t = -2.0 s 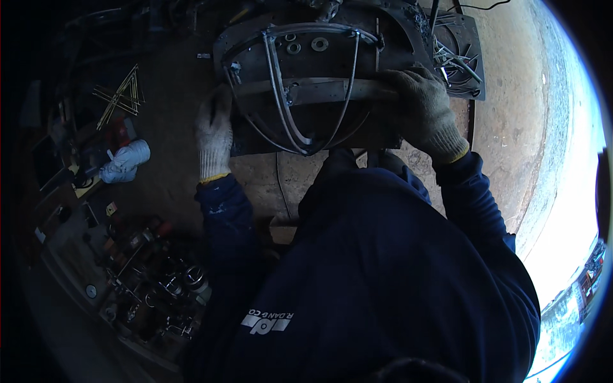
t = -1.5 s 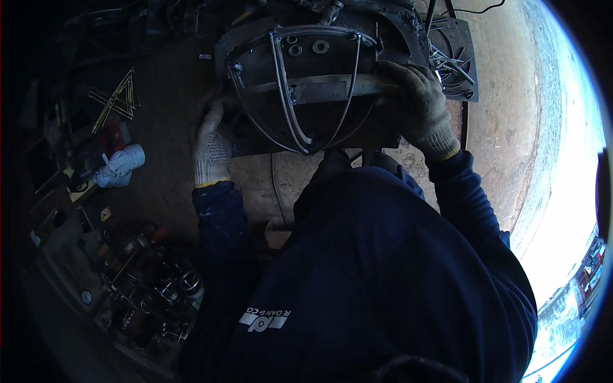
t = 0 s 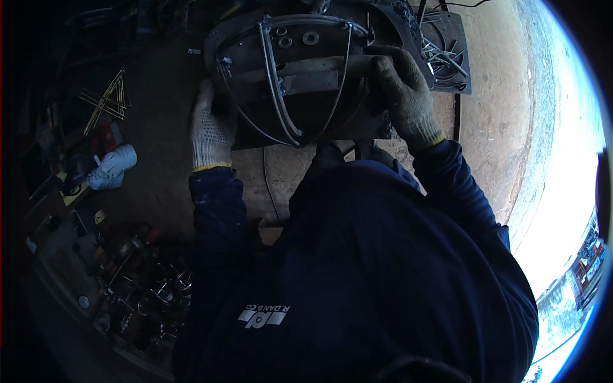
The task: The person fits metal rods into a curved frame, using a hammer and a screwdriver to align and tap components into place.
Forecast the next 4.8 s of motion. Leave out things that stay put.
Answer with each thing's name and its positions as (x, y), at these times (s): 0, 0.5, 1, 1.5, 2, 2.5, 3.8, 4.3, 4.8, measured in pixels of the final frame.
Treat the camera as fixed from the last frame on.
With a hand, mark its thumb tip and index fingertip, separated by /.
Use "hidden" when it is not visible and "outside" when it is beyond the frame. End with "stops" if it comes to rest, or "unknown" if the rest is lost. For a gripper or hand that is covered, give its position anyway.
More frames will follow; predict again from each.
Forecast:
left hand: (205, 88)/(216, 83) (207, 91)/(218, 85) (208, 84)/(217, 76) (209, 89)/(221, 79) (203, 89)/(218, 81) (205, 88)/(219, 78) (209, 84)/(227, 76) (212, 84)/(231, 72) (210, 87)/(226, 69)
right hand: (375, 63)/(367, 58) (372, 47)/(365, 48) (369, 62)/(361, 59) (376, 69)/(364, 57) (380, 59)/(363, 55) (377, 67)/(364, 58) (374, 60)/(360, 59) stops

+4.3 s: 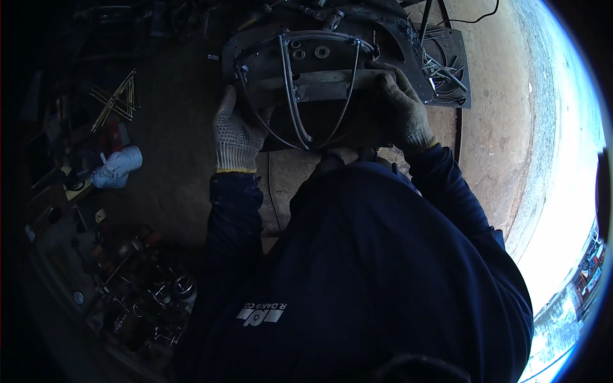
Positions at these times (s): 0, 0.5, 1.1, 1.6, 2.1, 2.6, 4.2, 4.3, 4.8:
curved metal rod: (349, 130) (349, 131) (349, 130) (348, 130) (348, 131) (344, 131) (336, 135) (339, 135) (346, 131)
left hand: (230, 88)/(247, 78) (227, 91)/(243, 76) (228, 81)/(243, 71) (229, 81)/(245, 75) (229, 78)/(245, 74) (220, 85)/(234, 81) (319, 93)/(314, 73) (335, 101)/(326, 77) (349, 106)/(323, 71)
right hand: (386, 74)/(369, 68) (383, 74)/(365, 69) (382, 68)/(367, 71) (378, 66)/(366, 70) (378, 73)/(365, 77) (393, 82)/(383, 70) (378, 114)/(374, 93) (383, 108)/(381, 88) (368, 54)/(364, 18)

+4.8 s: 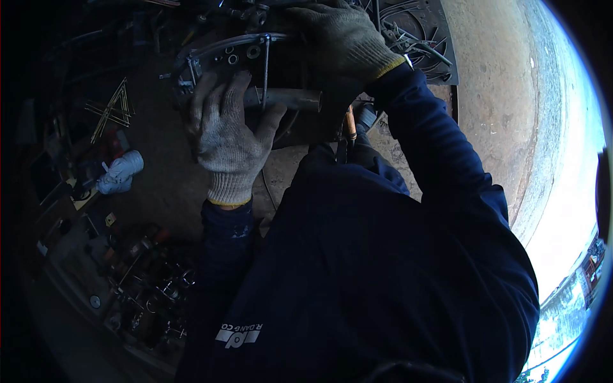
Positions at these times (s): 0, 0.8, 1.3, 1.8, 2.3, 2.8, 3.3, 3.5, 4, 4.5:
flat screwdriver with black and yellow handle: (198, 23) (198, 23) (198, 23) (198, 23) (198, 23) (198, 23) (216, 2) (222, 3) (168, 64) (201, 147)
left hand: (284, 104)/(247, 75) (272, 101)/(244, 79) (272, 102)/(243, 77) (273, 100)/(246, 76) (277, 99)/(247, 77) (277, 100)/(254, 77) (214, 11)/(213, 3) (216, 9)/(216, 0) (162, 80)/(158, 78) (198, 158)/(197, 158)
right hand: (301, 42)/(293, 3) (322, 25)/outside (341, 86)/(328, 59) (316, 108)/(296, 69) (321, 101)/(299, 68) (333, 92)/(319, 57) (396, 146)/(408, 121) (393, 152)/(404, 126) (336, 41)/outside outside

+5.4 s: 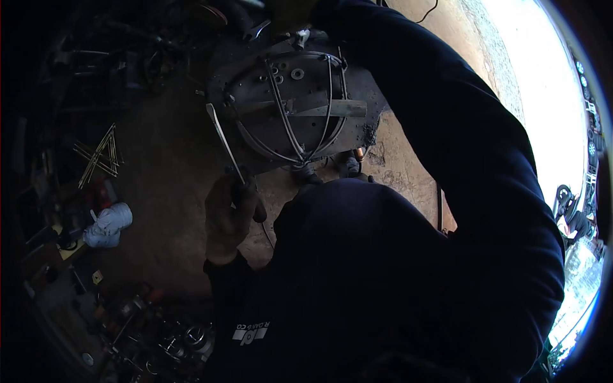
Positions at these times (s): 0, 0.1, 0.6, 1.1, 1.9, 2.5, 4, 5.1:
flat screwdriver with black and yellow handle: (239, 174) (243, 166) (396, 137) (402, 127) (393, 126) (384, 115) (372, 110) (372, 108)
ball-peen hammer: (292, 34) (317, 19) (457, 142) (431, 159) (432, 157) (432, 157) (396, 201) (405, 205)
left hand: (256, 188)/(254, 174) (256, 181)/(255, 166) (402, 147)/(399, 147) (408, 131)/(400, 134) (378, 150)/(382, 135) (400, 147)/(408, 143) (385, 143)/(393, 136) (382, 139)/(388, 134)
right hand: (281, 28)/(285, 17) (304, 4)/outside (462, 133)/(447, 117) (416, 175)/(415, 160) (410, 166)/(415, 154) (406, 167)/(413, 154) (390, 203)/(389, 194) (394, 204)/(394, 194)

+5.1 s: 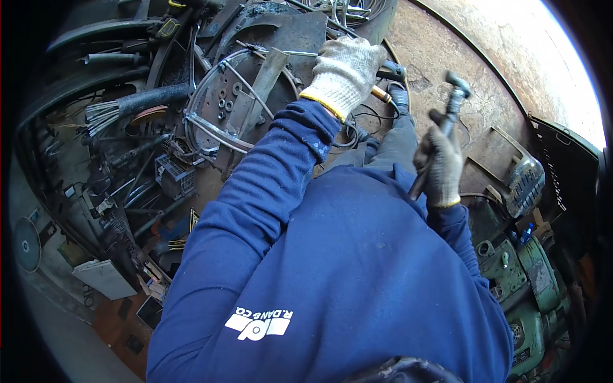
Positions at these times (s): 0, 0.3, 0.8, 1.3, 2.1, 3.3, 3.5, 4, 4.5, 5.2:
flat screwdriver with black and yellow handle: (321, 56) (322, 59) (321, 58) (325, 60) (310, 53) (306, 59) (305, 54) (301, 55) (361, 53) (343, 32)
ball-peen hammer: (446, 120) (431, 119) (449, 114) (456, 99) (451, 62) (438, 66) (436, 63) (437, 57) (451, 112) (465, 33)
left hand: (366, 72)/(368, 61) (365, 71)/(368, 60) (367, 75)/(368, 59) (378, 75)/(376, 57) (368, 78)/(382, 37) (359, 80)/(376, 40) (366, 67)/(374, 45) (365, 73)/(370, 39) (360, 58)/(347, 25) (353, 28)/(325, 12)
right hand: (432, 129)/(429, 115) (417, 133)/(414, 120) (433, 126)/(429, 111) (444, 112)/(438, 100) (444, 74)/(437, 66) (430, 83)/(425, 72) (429, 84)/(424, 71) (430, 84)/(425, 67) (429, 136)/(419, 106) (458, 83)/(432, 64)

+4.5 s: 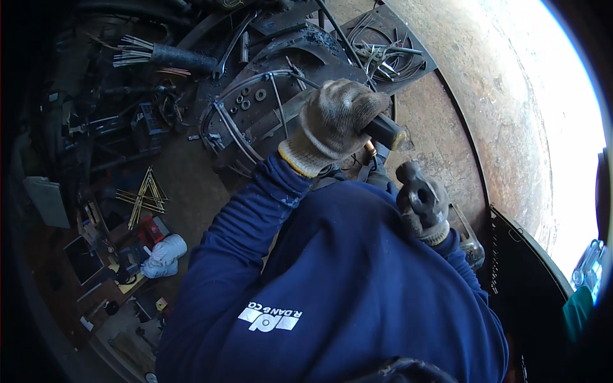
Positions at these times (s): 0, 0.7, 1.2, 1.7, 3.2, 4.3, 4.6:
flat screwdriver with black and yellow handle: (378, 127) (377, 111) (380, 136) (367, 128) (370, 144) (357, 133) (371, 131)
ball-peen hammer: (420, 194) (458, 157) (476, 163) (483, 193) (455, 183) (530, 289) (458, 187)
left hand: (375, 129)/(382, 104) (385, 111)/(374, 90) (377, 131)/(377, 112) (377, 131)/(367, 111) (369, 139)/(372, 122) (372, 134)/(355, 118) (376, 134)/(368, 118)
right hand: (395, 205)/(398, 180) (433, 190)/(424, 161) (451, 191)/(436, 159) (445, 219)/(435, 174) (434, 194)/(429, 180) (462, 258)/(454, 221) (422, 187)/(421, 176)

